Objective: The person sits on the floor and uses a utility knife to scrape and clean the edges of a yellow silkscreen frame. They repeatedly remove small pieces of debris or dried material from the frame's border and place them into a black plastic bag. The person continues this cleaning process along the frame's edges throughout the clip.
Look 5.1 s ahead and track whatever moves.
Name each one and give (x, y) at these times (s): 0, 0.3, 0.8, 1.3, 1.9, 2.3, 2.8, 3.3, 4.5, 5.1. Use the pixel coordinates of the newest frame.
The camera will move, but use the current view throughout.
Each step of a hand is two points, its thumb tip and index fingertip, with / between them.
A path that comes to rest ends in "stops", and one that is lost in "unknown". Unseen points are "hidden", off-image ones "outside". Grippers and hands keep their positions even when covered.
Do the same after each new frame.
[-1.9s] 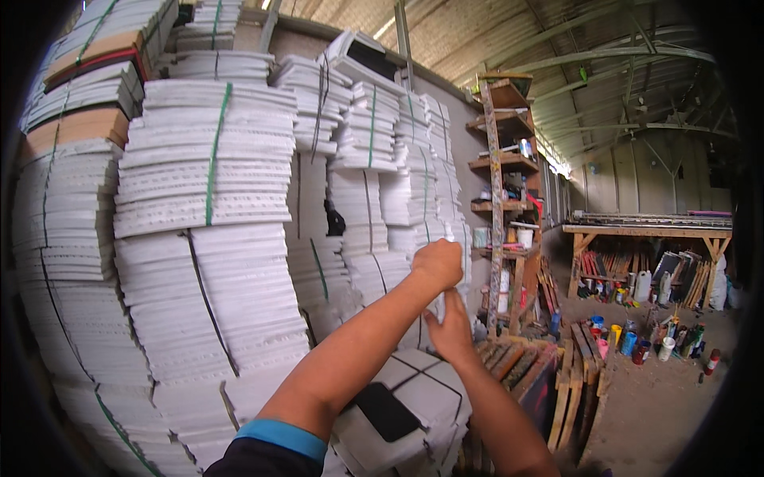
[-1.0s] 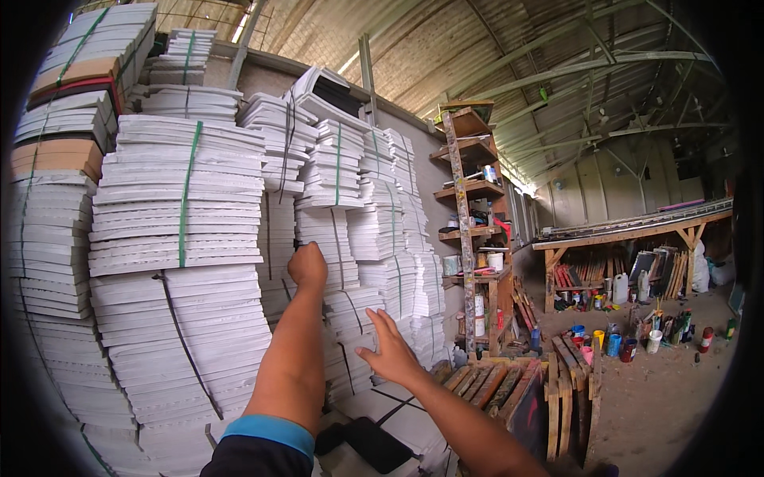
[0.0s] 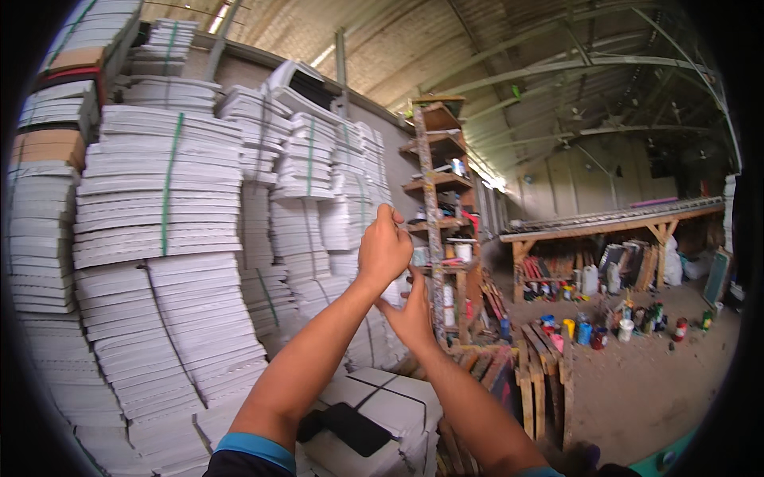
black plastic bag: (422, 279) (495, 297) (613, 366) (612, 434) outside outside outside outside (601, 453) (599, 453)
left hand: (401, 229)/(396, 219) (512, 275)/(495, 255) (594, 329)/(591, 337) (611, 416)/(611, 412) outside outside outside outside/(598, 474) (582, 475)/(589, 467) outside
right hand: (379, 299)/(412, 269) (495, 300)/(507, 286) (642, 383)/(642, 361) (622, 443)/(626, 446) unknown

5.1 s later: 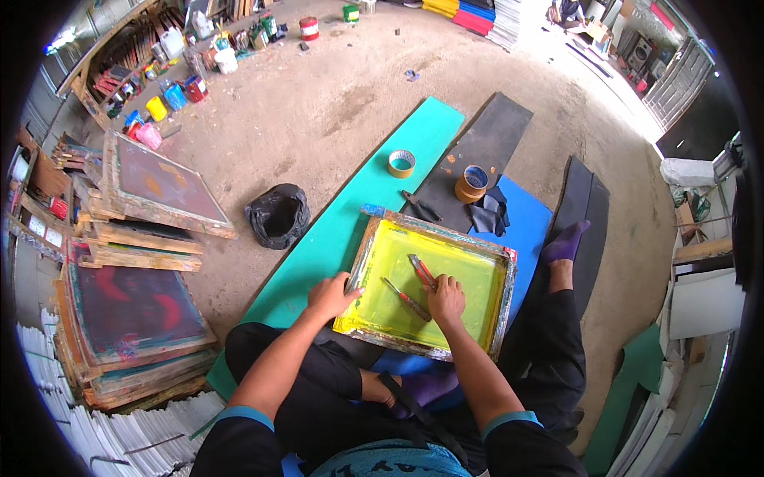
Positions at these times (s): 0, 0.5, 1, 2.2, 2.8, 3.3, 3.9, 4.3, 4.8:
yellow silkscreen frame: (427, 286) (431, 291) (431, 294) (439, 295) stops
red utility knife: (423, 272) (445, 236) (447, 186) (442, 192) stops
black pliers: (420, 206) (420, 206) (420, 206) (447, 290) (462, 289) (466, 296) stops
red-handled screwdriver: (408, 301) (408, 301) (408, 301) (408, 301) (408, 301) (422, 304) (416, 284) hidden hidden
left hand: (359, 290)/(344, 277) (364, 304)/(345, 284) (370, 301)/(350, 285) (375, 303)/(361, 286) (371, 318)/(363, 292) (368, 305)/(364, 289) (374, 284)/(371, 270) stops
right hand: (426, 288)/(438, 281) (446, 241)/(445, 248) (445, 200)/(449, 188) (449, 305)/(462, 287) (445, 311)/(457, 297) (427, 315)/(434, 311) (417, 289)/(423, 281) (391, 254)/(397, 245) (392, 252)/(396, 248)

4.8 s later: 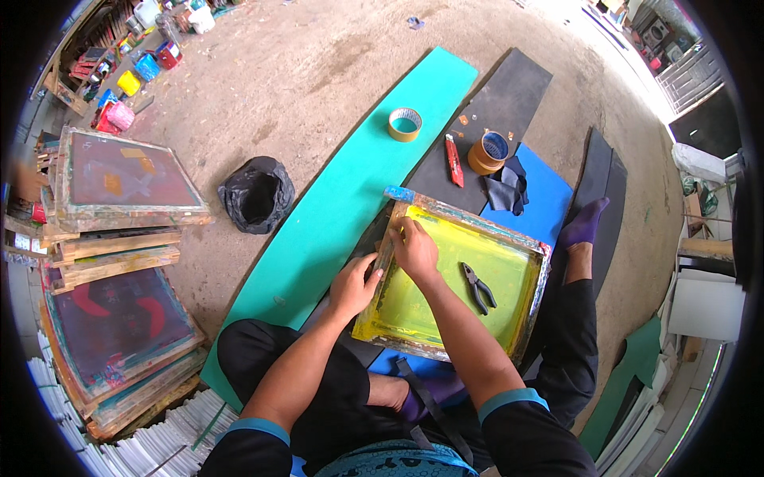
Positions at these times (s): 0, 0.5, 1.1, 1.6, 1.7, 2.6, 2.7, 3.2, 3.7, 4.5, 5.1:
red utility knife: (454, 161) (454, 161) (454, 161) (451, 153) (455, 154) (423, 240) (422, 244) (427, 234) (416, 245) (395, 268) (404, 275)
left hand: (381, 271)/(376, 255) (380, 271)/(376, 253) (381, 272)/(375, 254) (384, 277)/(374, 255) (385, 276)/(375, 254) (383, 275)/(372, 258) (383, 275)/(373, 257) (382, 275)/(373, 256) (382, 274)/(372, 256) (388, 255)/(391, 266) (402, 266)/(404, 274)
right hand: (394, 232)/(399, 226) (396, 226)/(402, 222) (397, 227)/(401, 223) (445, 167)/(464, 161) (453, 166)/(463, 164) (432, 260)/(423, 241) (430, 263)/(421, 248) (432, 259)/(424, 244) (425, 266)/(418, 253) (408, 288)/(399, 277) (410, 290)/(410, 297)

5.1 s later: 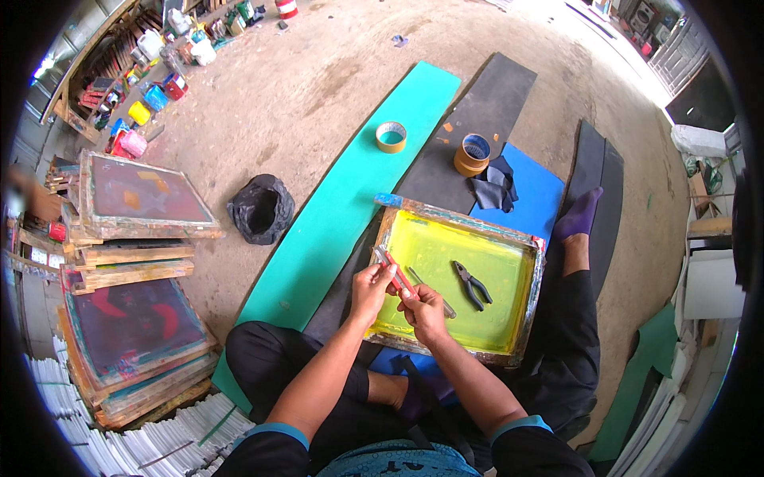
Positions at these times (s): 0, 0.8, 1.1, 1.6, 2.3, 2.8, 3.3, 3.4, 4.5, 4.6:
red utility knife: (395, 273) (412, 235) (410, 236) (410, 227) (409, 228) (408, 236) (409, 241) (409, 239) (406, 253) (407, 253)
left hand: (393, 265)/(397, 273) (375, 255)/(369, 247) (373, 259)/(367, 252) stops
right hand: (404, 289)/(404, 296) (420, 240)/(423, 238) (418, 240)/(421, 236) (421, 229)/(420, 225) (420, 229)/(419, 227) (418, 240)/(417, 238) (420, 245)/(421, 241) (421, 244)/(423, 241) (416, 260)/(419, 259) (416, 261)/(418, 260)

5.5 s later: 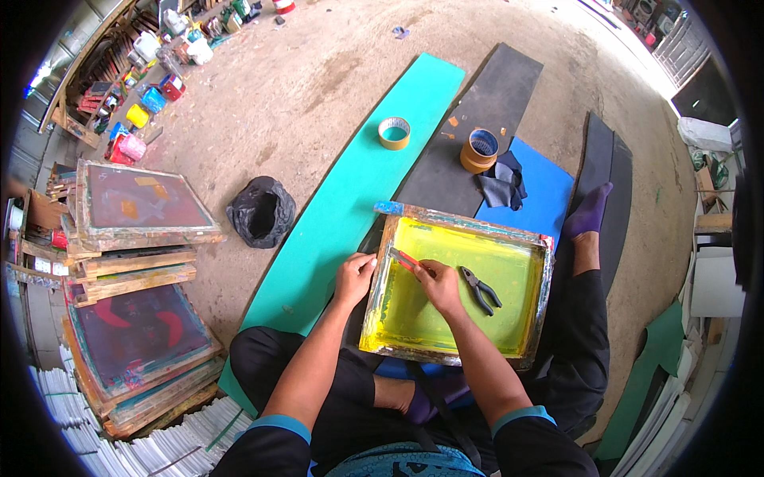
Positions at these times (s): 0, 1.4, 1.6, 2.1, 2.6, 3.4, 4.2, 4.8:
red utility knife: (409, 262) (407, 269) (407, 269) (404, 278) (403, 284) (406, 280) (403, 286) (398, 285)
right hand: (418, 267)/(420, 265) (417, 275)/(419, 271) (417, 277)/(420, 273) (415, 284)/(417, 280) (415, 289)/(417, 284) (414, 287)/(417, 283) (409, 291)/(412, 287) (405, 293)/(408, 292)

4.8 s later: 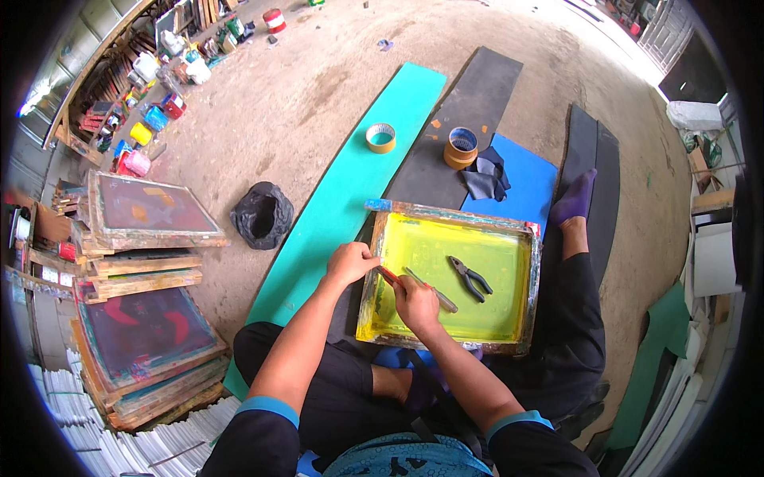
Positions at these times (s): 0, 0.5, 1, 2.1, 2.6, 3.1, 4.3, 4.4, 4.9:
red utility knife: (389, 275) (389, 277) (425, 263) (436, 185) (444, 191) (444, 191) (437, 185) (431, 202) (401, 245)
left hand: (380, 260)/(366, 261) (376, 256)/(368, 253) (370, 259)/(367, 251) (368, 259)/(364, 260) (372, 257)/(366, 257) (376, 251)/(369, 250) (369, 242)/(367, 242) (371, 240)/(368, 242) (372, 236)/(370, 235)
right hand: (397, 284)/(401, 284) (397, 284)/(400, 284) (432, 271)/(434, 272) (443, 196)/(448, 186) (381, 247)/(377, 241) (386, 243)/(384, 237) (441, 199)/(445, 191) (433, 217)/(433, 205) (408, 260)/(404, 256)

